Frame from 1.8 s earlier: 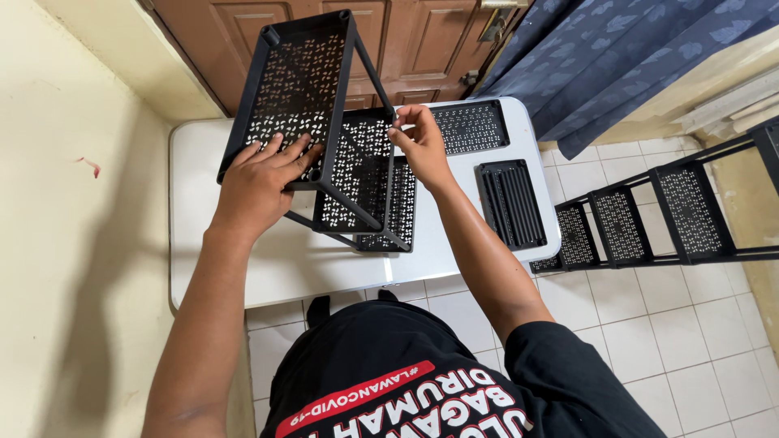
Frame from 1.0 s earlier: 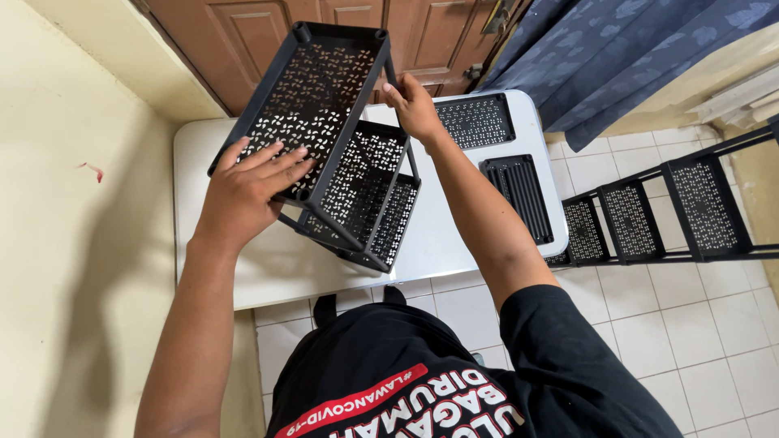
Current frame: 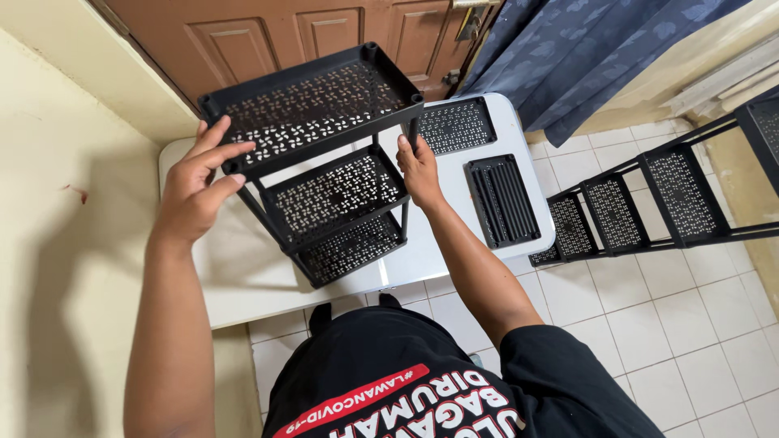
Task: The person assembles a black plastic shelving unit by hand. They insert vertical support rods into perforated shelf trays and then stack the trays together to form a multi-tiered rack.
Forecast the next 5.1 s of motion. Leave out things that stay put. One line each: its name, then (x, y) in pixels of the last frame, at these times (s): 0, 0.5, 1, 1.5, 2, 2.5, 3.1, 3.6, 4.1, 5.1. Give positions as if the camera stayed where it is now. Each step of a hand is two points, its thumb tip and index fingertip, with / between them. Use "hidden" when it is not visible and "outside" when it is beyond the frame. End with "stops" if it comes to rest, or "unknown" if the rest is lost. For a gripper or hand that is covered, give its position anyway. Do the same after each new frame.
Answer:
black three-tier plastic rack: (326, 164) (321, 165) (312, 164) (300, 167) (298, 170) (298, 167) (299, 168) (293, 165) (284, 160) (287, 161)
left hand: (239, 181)/(251, 144) (255, 175)/(249, 146) (280, 178)/(269, 152) (307, 193)/(323, 147) (293, 187)/(324, 156) (299, 186)/(323, 159) (291, 188)/(327, 144) (287, 190)/(322, 142) (277, 183)/(305, 134) (278, 182)/(307, 133)
right hand: (402, 138)/(402, 151) (393, 164)/(391, 176) (375, 183)/(377, 194) (363, 191)/(368, 207) (356, 203)/(359, 208) (350, 199)/(369, 219) (346, 207)/(355, 219) (341, 205)/(367, 207) (335, 182)/(343, 200) (334, 183)/(349, 202)

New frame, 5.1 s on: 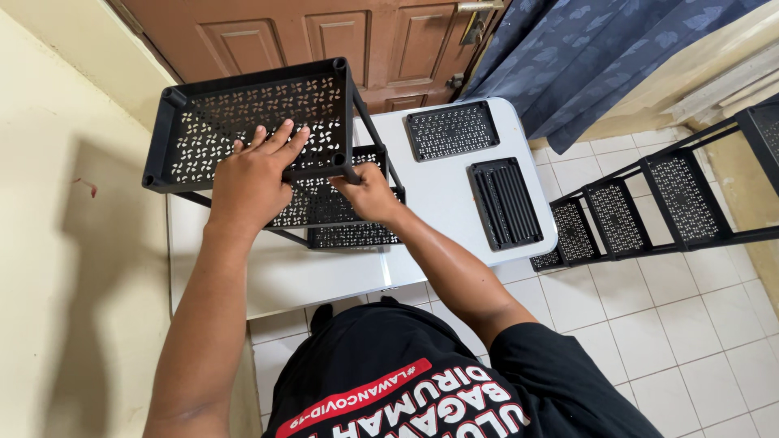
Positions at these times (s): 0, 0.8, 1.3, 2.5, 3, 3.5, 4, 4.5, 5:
left hand: (278, 179)/(307, 130) (279, 182)/(307, 133) (290, 182)/(318, 136) (300, 182)/(329, 138) (289, 181)/(325, 139) (277, 185)/(316, 139) (287, 180)/(315, 131) stops
right hand: (333, 181)/(348, 200) (331, 190)/(359, 197) (362, 178)/(358, 190) (369, 186)/(369, 198) (348, 204)/(367, 205) (332, 203)/(340, 213) (353, 177)/(351, 187) (338, 202)/(368, 203) (353, 178)/(350, 194)

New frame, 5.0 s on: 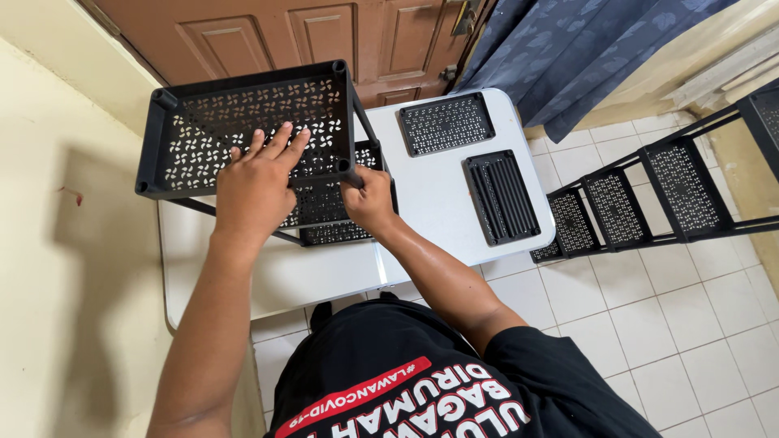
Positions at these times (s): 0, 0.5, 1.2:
right hand: (349, 177)/(346, 192) (331, 191)/(349, 198) (332, 186)/(341, 202)

